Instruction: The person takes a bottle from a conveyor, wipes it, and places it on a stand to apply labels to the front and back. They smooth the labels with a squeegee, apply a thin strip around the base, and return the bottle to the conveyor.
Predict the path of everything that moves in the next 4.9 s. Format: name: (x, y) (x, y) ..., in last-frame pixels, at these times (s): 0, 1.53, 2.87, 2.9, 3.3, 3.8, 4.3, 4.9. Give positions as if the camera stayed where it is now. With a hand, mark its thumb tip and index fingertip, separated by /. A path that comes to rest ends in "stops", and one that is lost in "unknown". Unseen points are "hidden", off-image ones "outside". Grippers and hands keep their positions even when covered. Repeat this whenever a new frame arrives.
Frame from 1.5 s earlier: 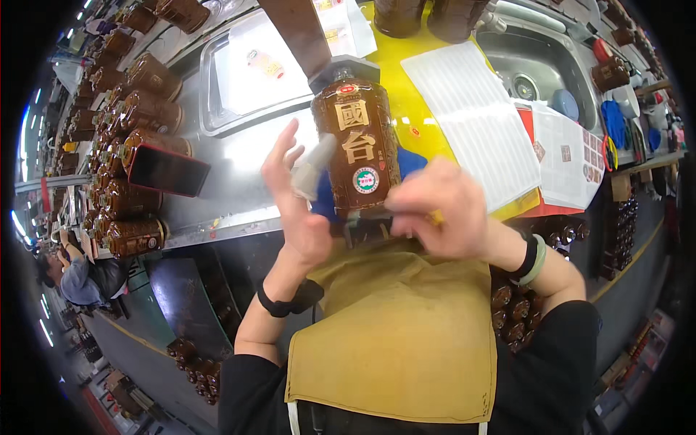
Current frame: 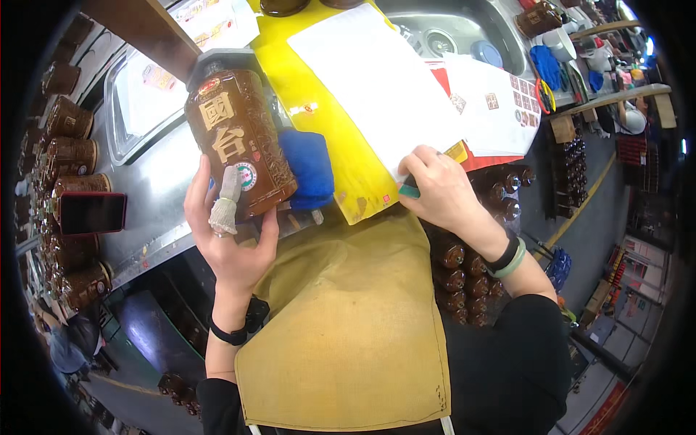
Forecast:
black squeegee with green edge: (410, 187) (420, 194) (455, 26) (481, 26) hidden hidden hidden (412, 51)
translucent white cover sheet: (375, 89) (374, 93) (381, 9) (393, 0) (575, 158) hidden hidden hidden
left hand: (264, 206)/(235, 171) (266, 205)/(233, 168) (263, 206)/(235, 171) (262, 206)/(234, 171) (260, 203)/(228, 166) (261, 200)/(254, 165) (269, 212)/(238, 171) (165, 196)/(169, 139)
right hand: (404, 190)/(409, 175) (416, 184)/(409, 176) (435, 29)/(440, 25) (456, 15)/(460, 13) (580, 193)/(586, 192) (551, 123)/(554, 121) (388, 30)/(401, 30) (367, 63)/(367, 65)

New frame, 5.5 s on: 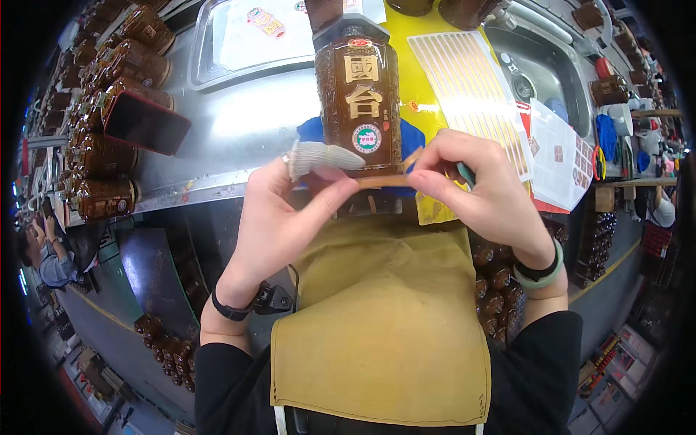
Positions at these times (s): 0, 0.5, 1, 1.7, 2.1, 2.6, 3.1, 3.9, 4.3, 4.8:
black squeegee with green edge: (464, 174) (514, 199) (452, 177) (449, 180) (447, 180) (447, 180) (448, 180) (447, 179) (448, 179) (460, 171)
thin copper-gold label strip: (385, 181) (417, 189) (367, 178) (368, 180) (368, 179) (368, 179) (368, 180) (370, 180) stops
left hand: (350, 185)/(350, 163) (365, 190)/(357, 150) (322, 172)/(323, 142) (331, 177)/(321, 152) (333, 176)/(323, 151) stops
right hand: (415, 178)/(423, 175) (455, 188)/(469, 186) (404, 174)/(418, 174) (401, 173)/(412, 174) (402, 171)/(413, 176) (401, 173)/(411, 174) (401, 174)/(412, 175) (401, 173)/(411, 173) (403, 173)/(413, 173) (466, 145)/(467, 124)

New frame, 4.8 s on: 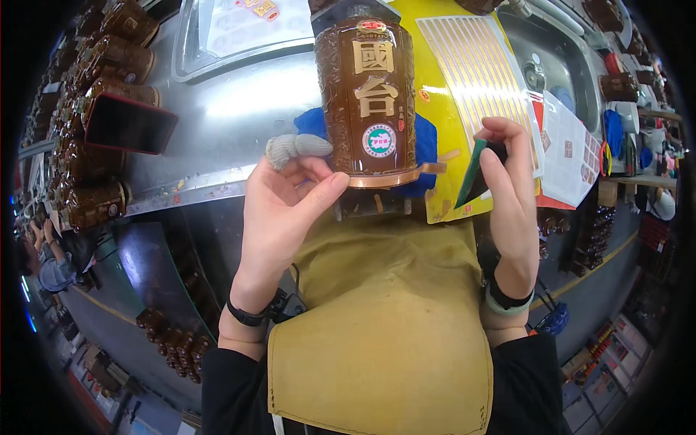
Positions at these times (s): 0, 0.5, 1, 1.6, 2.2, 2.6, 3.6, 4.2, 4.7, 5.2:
black squeegee with green edge: (476, 172) (424, 205) (446, 212) (442, 180) (441, 180) (438, 191) (441, 193) (391, 215) (374, 210) (457, 200)
thin copper-gold label strip: (384, 181) (377, 180) (388, 177) (375, 175) (375, 174) (379, 174) (401, 175) (365, 174) (357, 174) (386, 175)
left hand: (343, 180)/(324, 144) (347, 177)/(330, 143) (348, 179)/(334, 149) (335, 173)/(331, 149) (332, 162)/(314, 130) (360, 168)/(326, 107) (365, 187)/(368, 159) (347, 170)/(334, 156) (347, 170)/(335, 158) (344, 167)/(343, 158)
right hand: (485, 145)/(485, 121) (426, 185)/(434, 171) (420, 164)/(427, 151) (403, 166)/(430, 160) (403, 166)/(430, 161) (451, 165)/(449, 142) (457, 164)/(458, 150) (390, 185)/(389, 174) (378, 179)/(381, 171) (468, 165)/(470, 157)

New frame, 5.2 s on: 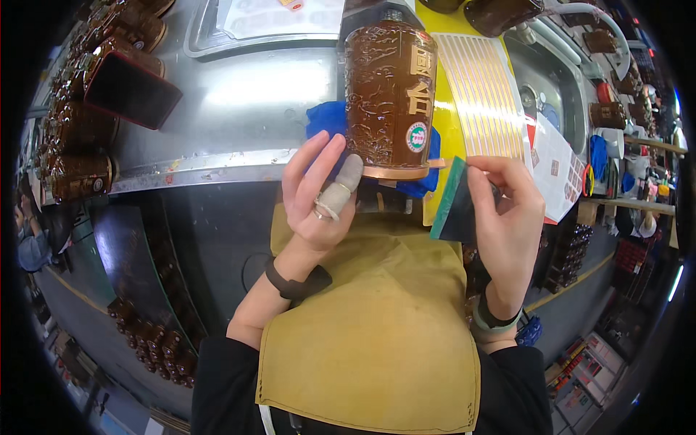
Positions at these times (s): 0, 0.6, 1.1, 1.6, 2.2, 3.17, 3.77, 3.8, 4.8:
black squeegee with green edge: (459, 202) (489, 182) (465, 183) (491, 186) (488, 187) (489, 186) (503, 191) stops
thin copper-gold label strip: (395, 173) (409, 172) (406, 174) (402, 174) (409, 175) stops
left hand: (352, 163)/(358, 152) (369, 162)/(360, 152) (363, 170)/(366, 157) (345, 168)/(353, 159) (360, 170)/(364, 152) (356, 170)/(364, 158) stops
right hand: (471, 170)/(474, 164) (454, 169)/(460, 155) (431, 186)/(442, 169) (451, 177)/(458, 175) (451, 181)/(460, 179) (452, 178)/(462, 178) (464, 183)/(476, 185) stops

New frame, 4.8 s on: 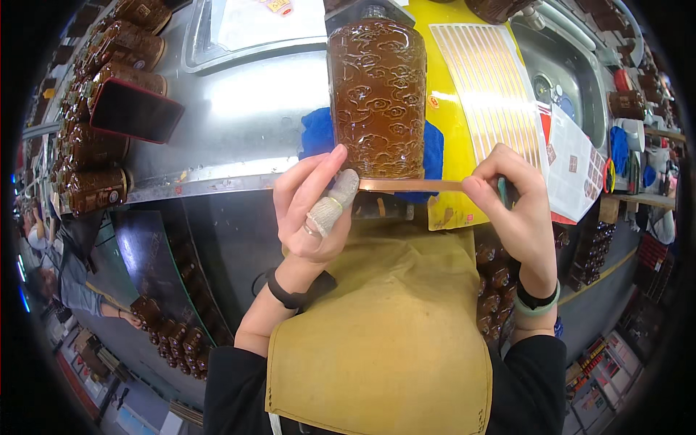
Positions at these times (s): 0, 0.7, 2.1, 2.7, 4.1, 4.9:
black squeegee with green edge: (507, 192) (484, 187) (505, 189) (492, 182) (514, 205) (515, 201)
left hand: (350, 174)/(348, 167) (370, 183)/(373, 168) (343, 178)/(351, 169) (374, 179)/(373, 174) (353, 176)/(330, 138) (334, 184)/(313, 131)
right hand: (464, 185)/(477, 187) (440, 180)/(452, 180) (464, 185)/(476, 187) (450, 179)/(461, 180) (463, 202)/(482, 203) (464, 198)/(482, 198)

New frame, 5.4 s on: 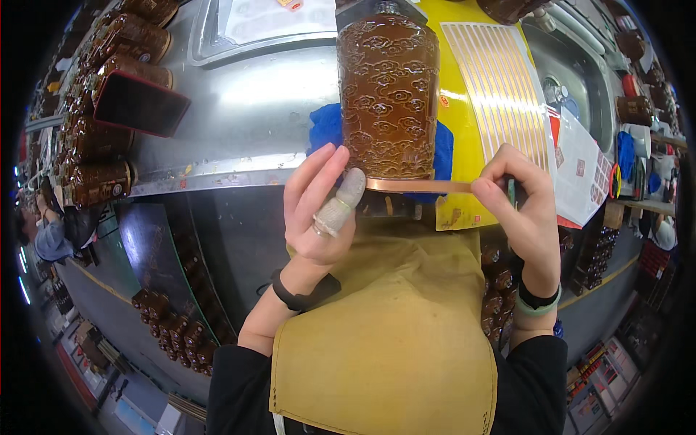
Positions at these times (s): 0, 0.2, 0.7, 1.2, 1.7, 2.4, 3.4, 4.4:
black squeegee with green edge: (514, 194) (510, 190) (507, 196) (501, 185) (495, 185) (512, 192) (483, 189) (456, 177)
thin copper-gold label strip: (413, 186) (414, 185) (409, 188) (413, 185) (414, 184) (414, 185) (403, 186) (381, 185)
left hand: (351, 176)/(358, 166) (367, 180)/(377, 173) (373, 175)/(354, 150) (359, 174)/(366, 167) (378, 184)/(371, 167) (355, 180)/(361, 171) (359, 178)/(362, 170) (363, 174)/(349, 155)
right hand: (470, 187)/(484, 188) (467, 183)/(479, 186) (460, 191)/(472, 191) (457, 180)/(471, 184) (452, 179)/(468, 183) (467, 186)/(478, 187) (436, 186)/(451, 184) (406, 171)/(427, 162)

